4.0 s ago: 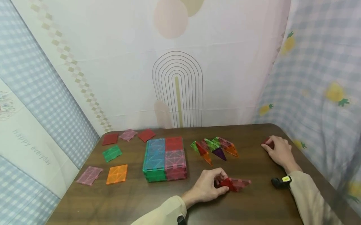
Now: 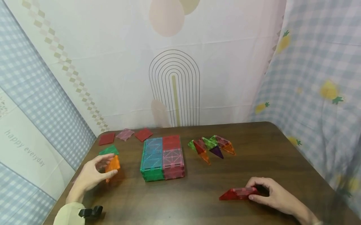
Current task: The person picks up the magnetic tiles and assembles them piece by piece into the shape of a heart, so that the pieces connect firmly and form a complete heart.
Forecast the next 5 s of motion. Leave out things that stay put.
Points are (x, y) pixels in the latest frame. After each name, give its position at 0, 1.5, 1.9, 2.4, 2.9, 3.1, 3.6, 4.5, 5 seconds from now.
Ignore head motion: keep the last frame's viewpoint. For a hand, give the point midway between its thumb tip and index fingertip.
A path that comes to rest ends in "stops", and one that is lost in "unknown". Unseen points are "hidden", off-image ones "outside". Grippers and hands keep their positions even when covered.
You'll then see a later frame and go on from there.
orange square tile: (113, 167) (217, 182) (216, 181) (217, 182) (217, 181) (216, 182) (216, 181) (217, 181) (217, 184)
green-pink-orange triangle tile strip: (223, 143) (223, 143) (223, 143) (223, 143) (226, 143) (230, 144) (248, 158) (232, 173) (232, 173)
left hand: (118, 162) (223, 182) (221, 181) (221, 182) (221, 182) (221, 182) (221, 182) (222, 182) (217, 166)
right hand: (250, 193) (246, 196) (248, 182) (236, 149) (235, 150) (241, 149) (258, 161) (239, 172) (240, 171)

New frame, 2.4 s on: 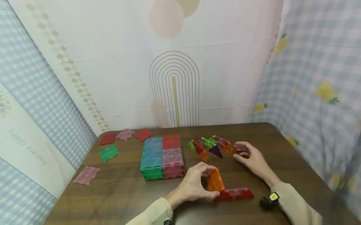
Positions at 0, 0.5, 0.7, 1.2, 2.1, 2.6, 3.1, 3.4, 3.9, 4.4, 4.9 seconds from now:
green-pink-orange triangle tile strip: (223, 143) (224, 143) (229, 144) (247, 157) (230, 172) stops
left hand: (220, 181) (220, 181) (220, 181) (220, 181) (221, 181) (215, 164) (165, 131) (134, 133) (97, 163) (87, 174) (88, 175)
right hand: (235, 149) (234, 150) (240, 149) (256, 161) (238, 171) stops

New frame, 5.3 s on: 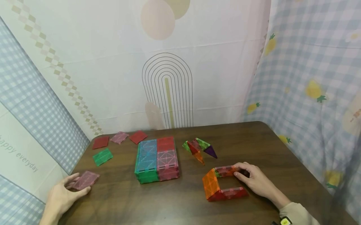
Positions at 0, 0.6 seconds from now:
pink square tile: (85, 181) (117, 150)
left hand: (86, 179) (117, 152)

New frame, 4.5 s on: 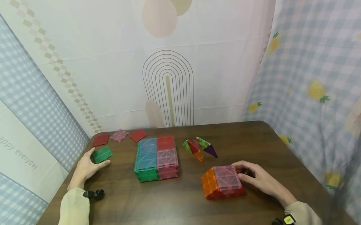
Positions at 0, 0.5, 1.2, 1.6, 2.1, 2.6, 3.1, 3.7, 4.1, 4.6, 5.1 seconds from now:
pink square tile: (227, 178) (227, 178) (227, 178) (227, 178) (227, 178) (227, 178) (227, 178) (227, 178) (226, 179) (229, 182) (229, 190)
green square tile: (103, 155) (104, 156) (123, 133) (155, 137) (219, 160) (239, 174) (240, 177) (240, 177) (238, 177) (240, 179) (243, 181)
left hand: (103, 154) (105, 156) (122, 134) (154, 137) (216, 158) (241, 170) (244, 172) (221, 179) (213, 184) (216, 180) (217, 179)
right hand: (236, 170) (237, 170) (237, 171) (239, 174) (238, 178) (240, 176) (240, 176) (238, 176) stops

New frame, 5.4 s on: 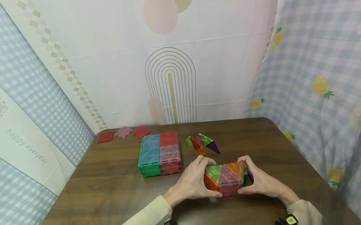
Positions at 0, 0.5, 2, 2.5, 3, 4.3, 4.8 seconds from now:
orange square tile: (211, 183) (207, 183) (143, 184) (144, 178) stops
green-pink-orange triangle tile strip: (227, 173) (223, 172) (159, 175) (160, 171) stops
pink square tile: (230, 189) (228, 187) (160, 191) (161, 187) stops
green square tile: (244, 174) (240, 171) (176, 178) stops
red square tile: (105, 136) (105, 136) (105, 136) (105, 136) (105, 136) (107, 147) (109, 149)
left hand: (219, 177) (176, 140) (148, 144) (144, 141) (118, 140) (112, 149) (110, 148)
right hand: (239, 175) (237, 172) (176, 178) (178, 175) (193, 169) (201, 152) (207, 156)

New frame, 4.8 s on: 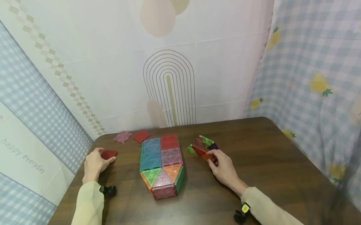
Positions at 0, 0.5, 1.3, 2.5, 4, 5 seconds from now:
red square tile: (109, 154) (109, 151) (167, 139) (210, 176) stops
green-red-orange triangle tile strip: (200, 152) (223, 170) (226, 183) stops
pink-green-purple triangle tile strip: (208, 142) (208, 142) (208, 142) (208, 142) (208, 142) (223, 152)
left hand: (110, 153) (111, 145) (171, 137) (212, 175) stops
right hand: (209, 158) (233, 170) (238, 181) (238, 184) (218, 149) (235, 152)

